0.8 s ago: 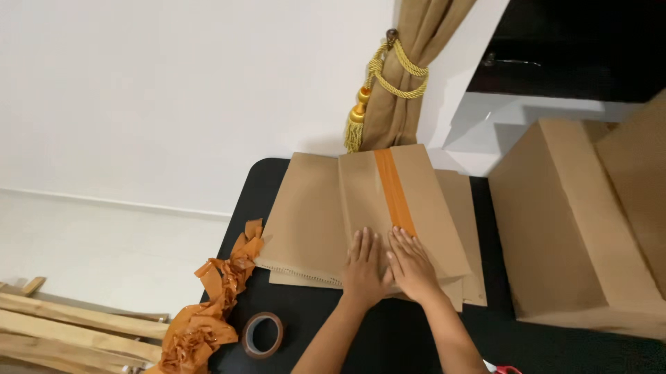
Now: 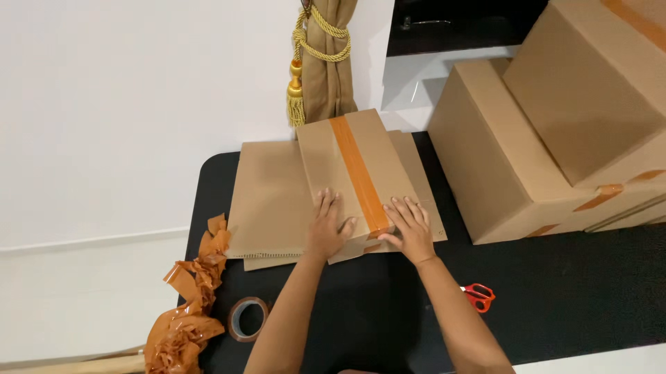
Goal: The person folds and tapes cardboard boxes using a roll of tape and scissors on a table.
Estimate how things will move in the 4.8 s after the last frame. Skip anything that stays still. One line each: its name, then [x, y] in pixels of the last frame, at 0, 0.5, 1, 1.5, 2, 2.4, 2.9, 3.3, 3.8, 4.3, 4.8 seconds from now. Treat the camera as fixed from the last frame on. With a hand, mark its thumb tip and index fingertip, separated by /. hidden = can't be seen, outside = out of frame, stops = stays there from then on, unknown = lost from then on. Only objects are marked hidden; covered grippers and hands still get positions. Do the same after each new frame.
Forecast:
small cardboard box with orange tape: [357, 179] [357, 179] [357, 179] [357, 179] [357, 179] [357, 179] [362, 182] [362, 182] [358, 187] [359, 195] [360, 205]
left hand: [356, 220]/[340, 195] [353, 217]/[342, 193] [351, 216]/[340, 191] [350, 216]/[340, 192] [349, 214]/[338, 189] [347, 217]/[336, 191] [349, 216]/[309, 211] [343, 225]/[315, 226] [342, 235]/[316, 235] [341, 249]/[314, 246] [336, 261]/[311, 253]
right hand: [376, 238]/[382, 204] [361, 240]/[385, 209] [366, 237]/[383, 209] [364, 242]/[382, 210] [375, 237]/[378, 210] [368, 241]/[377, 212] [378, 245]/[380, 217] [394, 249]/[385, 234] [400, 258]/[385, 243] [374, 264]/[370, 240] [328, 166]/[340, 130]

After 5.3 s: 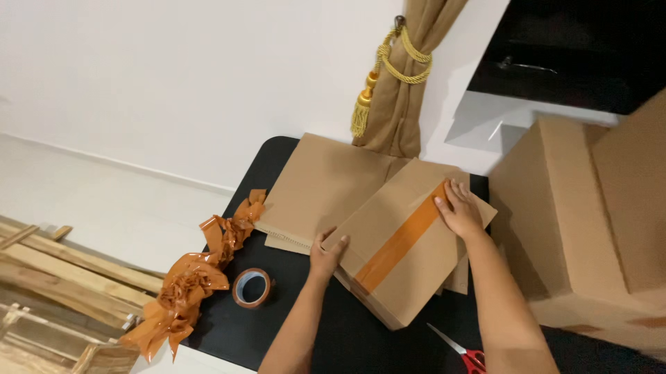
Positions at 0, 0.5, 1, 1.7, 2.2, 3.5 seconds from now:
small cardboard box with orange tape: [406, 241] [415, 236] [440, 226] [426, 230] [459, 142] outside
left hand: [346, 237]/[333, 226] [344, 234]/[327, 225] [363, 253]/[345, 237] [363, 211]/[345, 208] [388, 181]/[335, 120] outside
right hand: [432, 197]/[449, 183] [473, 230]/[502, 243] [497, 255]/[530, 257] [493, 272]/[479, 274] [516, 297]/[573, 237] outside

